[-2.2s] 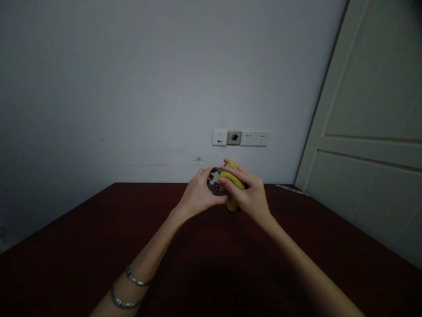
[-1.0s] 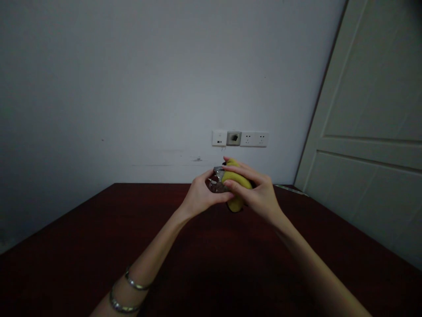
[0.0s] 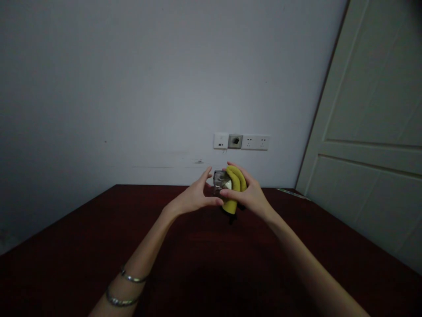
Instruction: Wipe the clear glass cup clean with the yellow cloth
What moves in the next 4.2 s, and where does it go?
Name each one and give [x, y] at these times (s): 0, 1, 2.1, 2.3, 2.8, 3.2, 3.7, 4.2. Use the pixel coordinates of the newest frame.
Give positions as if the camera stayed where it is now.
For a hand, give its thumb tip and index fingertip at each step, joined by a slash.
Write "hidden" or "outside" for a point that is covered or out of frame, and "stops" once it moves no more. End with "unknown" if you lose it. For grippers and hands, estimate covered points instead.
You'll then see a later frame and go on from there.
clear glass cup: [222, 183] [216, 189] [216, 183] [217, 184] [220, 186] [215, 188] [218, 190] [226, 191]
left hand: [224, 204]/[217, 170] [224, 204]/[222, 172] [229, 200]/[222, 174] [230, 202]/[222, 174] [231, 203]/[226, 176] [227, 202]/[222, 173] [230, 205]/[224, 177] [238, 209]/[231, 184]
right hand: [221, 192]/[227, 164] [219, 191]/[216, 175] [223, 188]/[220, 173] [227, 181]/[225, 167] [233, 175]/[231, 162] [219, 192]/[215, 175] [220, 188]/[217, 174] [231, 175]/[227, 166]

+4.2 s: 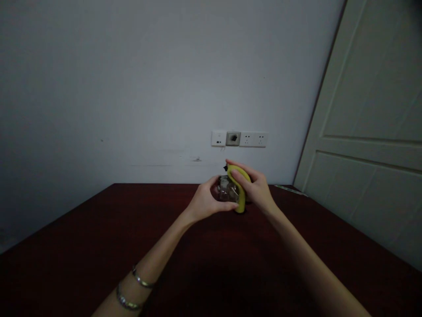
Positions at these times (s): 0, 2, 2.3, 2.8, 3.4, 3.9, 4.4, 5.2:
clear glass cup: [226, 188] hidden [204, 173] [213, 188] [213, 184] [206, 178] [207, 180] [210, 178]
yellow cloth with black trim: [241, 185] [215, 186] [218, 185] [226, 177] [223, 178] [226, 186] [225, 186] [222, 194]
right hand: [231, 172]/[226, 163] [217, 197]/[209, 176] [226, 192]/[210, 178] [233, 187]/[221, 173] [234, 187]/[220, 173] [232, 188]/[217, 176] [228, 187]/[217, 179] [217, 194]/[216, 189]

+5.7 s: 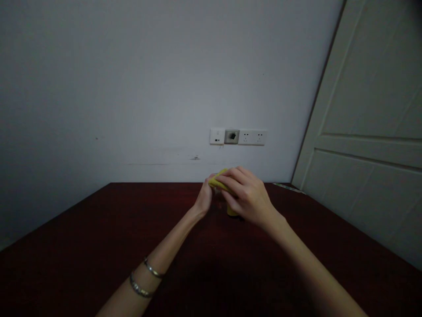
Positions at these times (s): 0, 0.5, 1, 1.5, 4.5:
clear glass cup: [217, 189] [216, 193] [213, 189] [205, 180] [213, 180]
yellow cloth with black trim: [223, 186] [238, 194] [238, 197] [234, 193] [210, 190]
left hand: [214, 175]/[222, 184] [208, 174]/[219, 183] [204, 173]/[220, 181] [194, 169]/[209, 170] [206, 176]/[213, 173]
right hand: [222, 189]/[214, 180] [229, 179]/[223, 175] [230, 177]/[226, 175] [228, 177]/[227, 178] [207, 200]/[194, 189]

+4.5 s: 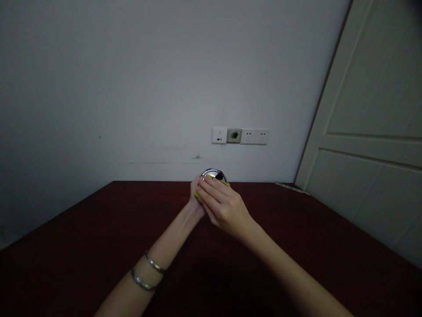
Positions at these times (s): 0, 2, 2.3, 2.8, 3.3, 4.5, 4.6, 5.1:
clear glass cup: [213, 179] [224, 192] [221, 189] [224, 190] [223, 189] [225, 188] [226, 189] [222, 185]
yellow cloth with black trim: [210, 189] hidden [233, 193] [236, 193] [235, 192] [239, 190] stops
left hand: [206, 175]/[214, 172] [231, 204]/[231, 179] [229, 198]/[218, 168] [228, 199]/[217, 175] [229, 205]/[222, 180] [229, 199]/[226, 180] [230, 199]/[230, 184] [230, 199]/[219, 177]

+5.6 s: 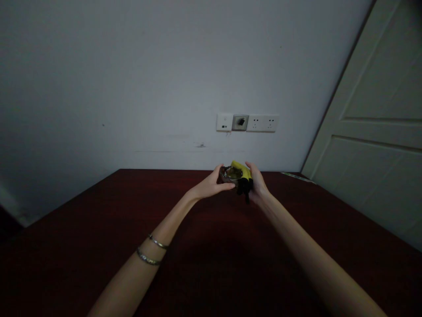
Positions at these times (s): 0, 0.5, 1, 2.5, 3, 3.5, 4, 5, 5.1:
clear glass cup: [230, 176] [224, 170] [227, 171] [229, 169] [230, 172] [228, 168] [227, 166] [225, 170] [225, 170]
left hand: [236, 187]/[229, 167] [233, 182]/[222, 164] [234, 177]/[229, 167] [237, 180]/[226, 164] [233, 180]/[231, 165] [233, 179]/[223, 159] [232, 177]/[223, 159] [236, 181]/[219, 163] [236, 182]/[220, 161]
right hand: [244, 163]/[236, 167] [242, 162]/[235, 164] [246, 163]/[238, 165] [249, 158]/[240, 161] [248, 158]/[240, 163] [245, 160]/[237, 162] [247, 158]/[239, 159] [243, 158]/[236, 161] [243, 159]/[234, 161]

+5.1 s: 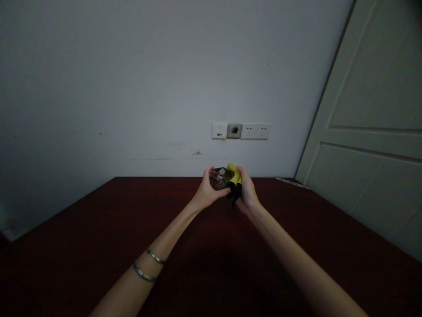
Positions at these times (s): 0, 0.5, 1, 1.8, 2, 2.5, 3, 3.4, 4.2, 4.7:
yellow cloth with black trim: [235, 180] [237, 181] [242, 179] [244, 177] [242, 178] [234, 177] [241, 178] [234, 177] [235, 179] [242, 177]
left hand: [231, 190]/[216, 169] [232, 188]/[221, 171] [232, 188]/[227, 173] [229, 181]/[227, 171] [231, 187]/[225, 173] [226, 181]/[218, 168] [232, 191]/[225, 169] [230, 184]/[215, 164] [229, 185]/[213, 160] [232, 189]/[222, 171]
right hand: [237, 167]/[229, 170] [239, 169]/[232, 171] [242, 167]/[233, 170] [247, 163]/[236, 168] [244, 163]/[233, 169] [238, 166]/[230, 168] [243, 164]/[234, 169] [237, 165]/[229, 166] [237, 168]/[230, 169] [242, 164]/[234, 166]

